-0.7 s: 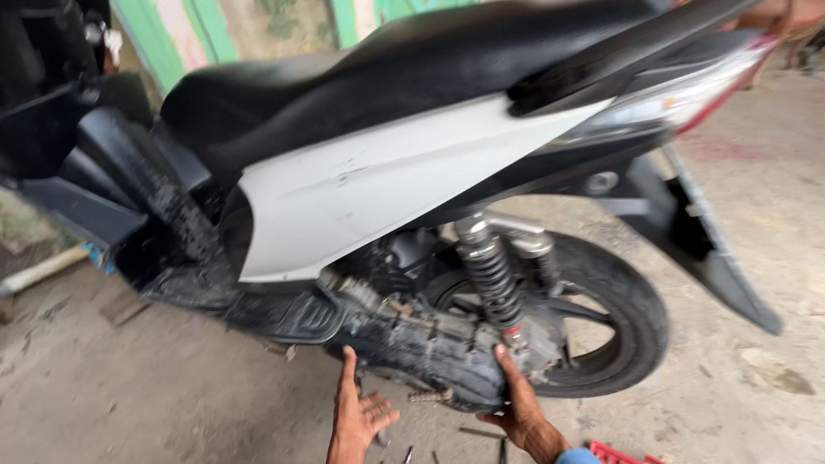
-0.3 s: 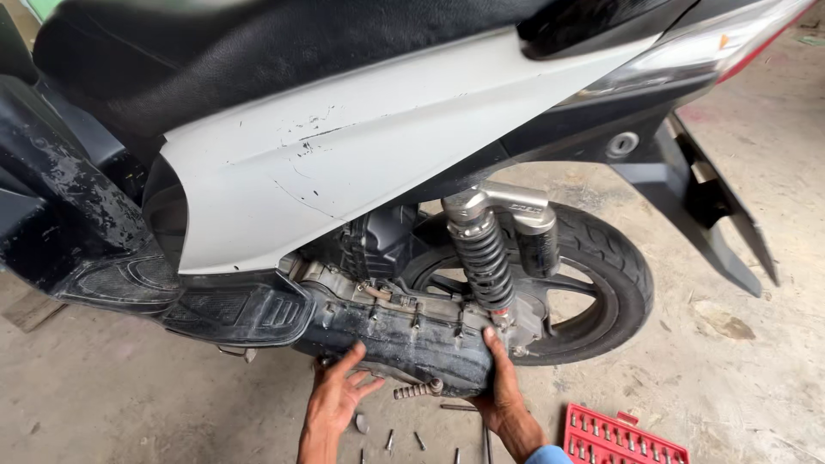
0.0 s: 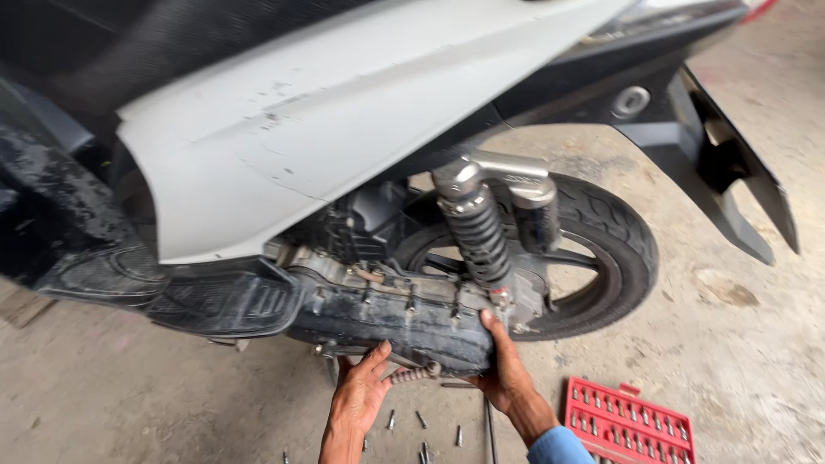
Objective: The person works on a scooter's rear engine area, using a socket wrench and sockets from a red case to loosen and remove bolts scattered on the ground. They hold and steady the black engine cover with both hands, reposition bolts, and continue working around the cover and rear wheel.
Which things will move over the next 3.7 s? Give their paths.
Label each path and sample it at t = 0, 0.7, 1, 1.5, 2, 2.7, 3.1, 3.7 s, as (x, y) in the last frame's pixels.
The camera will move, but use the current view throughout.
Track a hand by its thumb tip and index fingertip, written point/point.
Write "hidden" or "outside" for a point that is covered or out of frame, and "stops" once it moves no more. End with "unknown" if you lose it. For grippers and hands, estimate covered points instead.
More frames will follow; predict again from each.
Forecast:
left hand: (386, 348)/(370, 332) (394, 361)/(353, 333) (391, 357)/(355, 332) (276, 333)/(305, 335) (317, 304)/(314, 302) (317, 307)/(309, 301) (312, 305)/(312, 301) (311, 306)/(312, 302)
right hand: (487, 313)/(463, 323) (484, 317)/(464, 327) (483, 319)/(469, 327) (482, 317)/(464, 328) (483, 319)/(465, 324) (487, 326)/(469, 334) (511, 340)/(490, 341) (494, 331)/(496, 347)

